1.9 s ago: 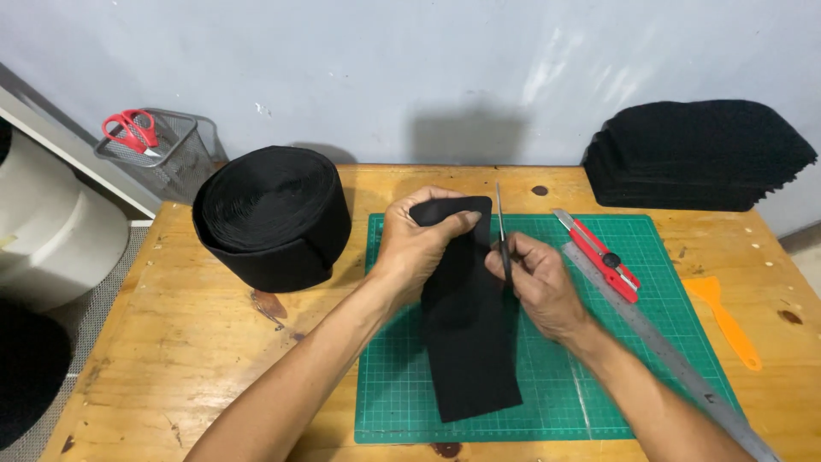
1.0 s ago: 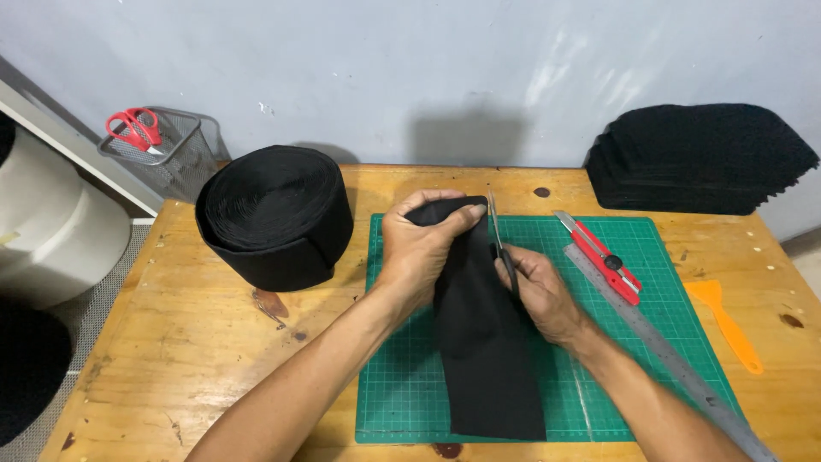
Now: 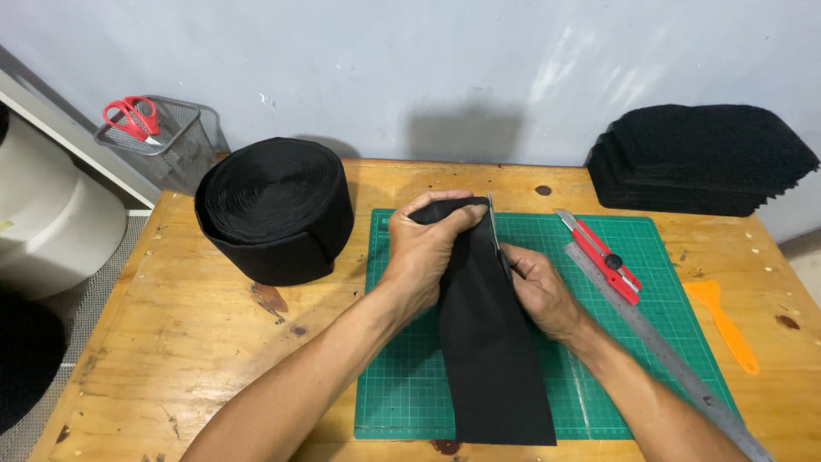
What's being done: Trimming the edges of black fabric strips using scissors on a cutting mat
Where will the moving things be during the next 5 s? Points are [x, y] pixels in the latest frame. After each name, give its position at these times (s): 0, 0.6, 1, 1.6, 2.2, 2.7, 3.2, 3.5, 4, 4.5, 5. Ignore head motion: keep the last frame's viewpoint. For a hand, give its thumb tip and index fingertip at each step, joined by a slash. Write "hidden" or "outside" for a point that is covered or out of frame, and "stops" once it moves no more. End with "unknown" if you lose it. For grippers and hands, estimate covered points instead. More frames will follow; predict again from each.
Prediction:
black fabric strip: [489, 325] [490, 325] [490, 325] [495, 326] [485, 325] [485, 325] [469, 338] [459, 345] [441, 341] [493, 272] [457, 218]
black-handled scissors: [496, 245] [494, 243] [493, 244] [495, 243] [493, 244] [491, 243] [554, 215] [544, 215] [518, 230] [550, 206] [559, 203]
left hand: [484, 207]/[470, 190] [482, 206]/[470, 190] [479, 206]/[467, 191] [481, 206]/[468, 190] [477, 207]/[467, 191] [475, 207]/[465, 192] [502, 240]/[491, 219] [507, 270]/[490, 235] [491, 280]/[475, 249] [507, 248]/[481, 253] [504, 234]/[485, 210]
right hand: [481, 262]/[471, 272] [482, 264]/[470, 273] [480, 259]/[469, 275] [481, 256]/[470, 276] [483, 260]/[472, 272] [479, 261]/[467, 274] [520, 230]/[521, 225] [510, 238]/[521, 227] [501, 261]/[517, 244] [531, 233]/[541, 222] [531, 230]/[545, 222]

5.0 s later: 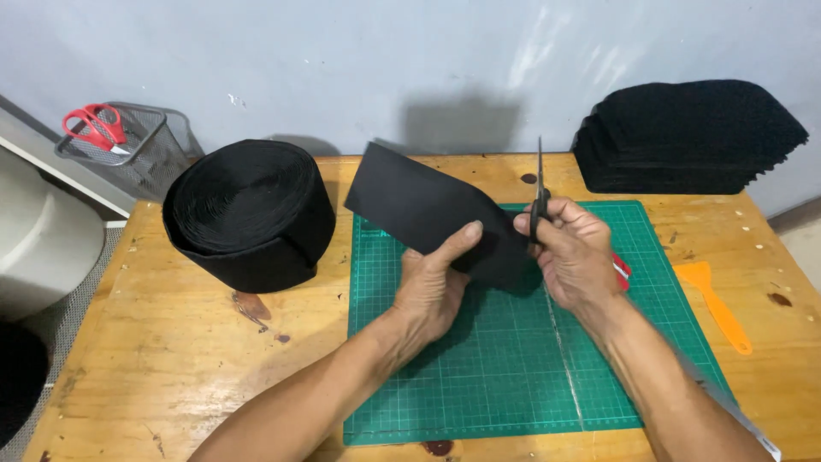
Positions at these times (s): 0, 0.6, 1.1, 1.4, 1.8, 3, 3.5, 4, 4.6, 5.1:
black fabric strip: [436, 213] [419, 213] [381, 190] [357, 177] [358, 177] [368, 176] [367, 179] [363, 179] [376, 182] [382, 185]
black-handled scissors: [540, 191] [523, 209] [499, 225] [487, 236] [481, 238] stops
left hand: [484, 228]/[465, 203] [502, 237]/[477, 209] [457, 209]/[438, 198] [445, 192]/[423, 177] [447, 188]/[427, 194] [451, 194]/[435, 206] [447, 195]/[427, 204] [446, 196]/[428, 204] [454, 206]/[434, 208] [462, 216]/[443, 210]
right hand: [513, 221]/[528, 211] [498, 230]/[520, 221] [487, 243]/[484, 255] [477, 254]/[487, 272] [471, 259]/[487, 274] [470, 262]/[485, 278] [467, 263]/[481, 279] [465, 260]/[477, 279] [464, 262]/[472, 286] [466, 260]/[466, 285]

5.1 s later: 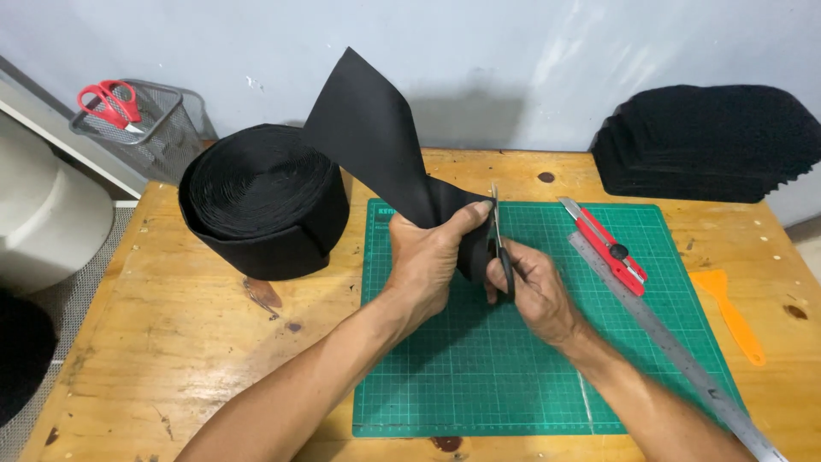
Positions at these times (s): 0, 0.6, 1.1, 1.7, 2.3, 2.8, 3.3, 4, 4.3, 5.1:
black fabric strip: [405, 177] [407, 177] [405, 176] [410, 174] [415, 166] [417, 158] [416, 159] [417, 151] stops
left hand: [486, 212]/[466, 205] [495, 213]/[474, 207] [490, 211]/[473, 207] [496, 214]/[478, 207] [492, 218]/[475, 208] [483, 209]/[465, 208] [482, 208]/[461, 208] [481, 209]/[462, 208] [471, 208]/[455, 205] [465, 211]/[449, 207]

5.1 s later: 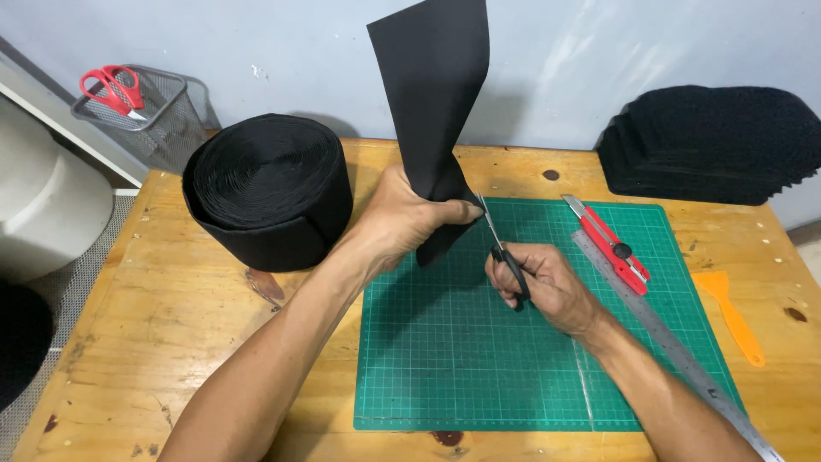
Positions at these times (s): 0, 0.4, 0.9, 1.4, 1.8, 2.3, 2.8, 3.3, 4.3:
black fabric strip: [428, 139] [427, 139] [431, 139] [418, 134] [410, 159] [397, 173] [394, 171] [403, 169] [401, 167]
black-handled scissors: [498, 244] [497, 245] [499, 244] [526, 219] [555, 207] [517, 226] [511, 230] [499, 242] [497, 243]
left hand: [472, 206]/[456, 201] [473, 206]/[456, 203] [472, 212]/[455, 206] [472, 193]/[457, 193] [500, 195]/[477, 200] [490, 195]/[463, 188] [488, 195]/[462, 188] [486, 198]/[463, 193] [488, 199]/[464, 196]
right hand: [493, 261]/[500, 287] [492, 263]/[500, 288] [495, 262]/[503, 288] [514, 234]/[515, 258] [560, 214]/[525, 245] [509, 245]/[497, 266] [497, 250]/[492, 266] [478, 263]/[485, 278] [482, 258]/[489, 282]

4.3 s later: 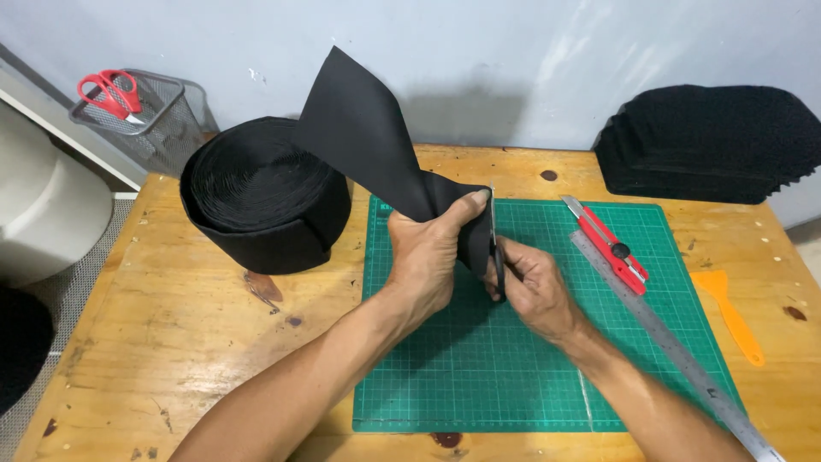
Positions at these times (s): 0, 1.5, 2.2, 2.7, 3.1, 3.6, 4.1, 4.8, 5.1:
black fabric strip: [398, 169] [419, 140] [419, 140] [421, 140] [419, 140] [416, 138] [469, 177] [435, 191] [396, 173]
black-handled scissors: [495, 244] [500, 244] [497, 246] [497, 246] [496, 247] [507, 237] [552, 199] [563, 198] [568, 196]
left hand: [485, 200]/[462, 197] [470, 209]/[452, 201] [470, 211]/[448, 201] [469, 212]/[448, 201] [469, 213]/[450, 200] [466, 206]/[448, 197] [514, 242]/[499, 229] [518, 223]/[500, 228] [485, 197]/[462, 191]
right hand: [480, 259]/[487, 283] [497, 260]/[506, 284] [489, 267]/[502, 288] [491, 265]/[505, 289] [489, 267]/[507, 291] [496, 250]/[512, 276] [527, 231]/[541, 203] [527, 229]/[555, 210] [548, 209]/[538, 215]

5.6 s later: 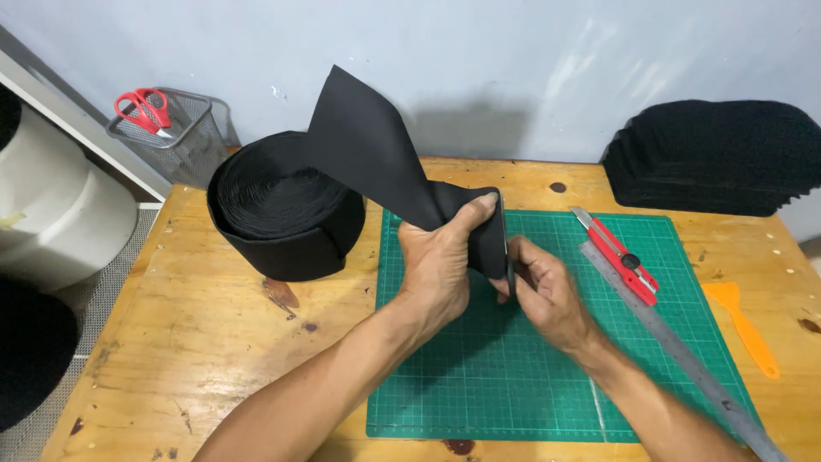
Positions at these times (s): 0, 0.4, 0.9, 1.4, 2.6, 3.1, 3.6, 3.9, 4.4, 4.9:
black fabric strip: [405, 180] [410, 179] [411, 174] [459, 205] [448, 213] [424, 159] [424, 148] stops
black-handled scissors: [508, 253] [508, 247] [506, 249] [566, 204] [565, 201] [538, 236] [521, 248] [518, 247] stops
left hand: [491, 204]/[467, 199] [498, 210]/[475, 204] [493, 209]/[473, 205] [524, 241]/[505, 233] [534, 244]/[503, 224] [496, 215]/[473, 208] [499, 214]/[474, 206] [498, 213]/[473, 207] [493, 215]/[473, 213] [492, 217]/[473, 211]
right hand: [486, 275]/[494, 277] [494, 266]/[497, 279] [492, 268]/[499, 283] [539, 234]/[566, 209] [540, 229]/[569, 207] [532, 253]/[529, 272] [517, 266]/[519, 286] [518, 269]/[516, 289] [510, 272]/[514, 294] [504, 274]/[517, 298]

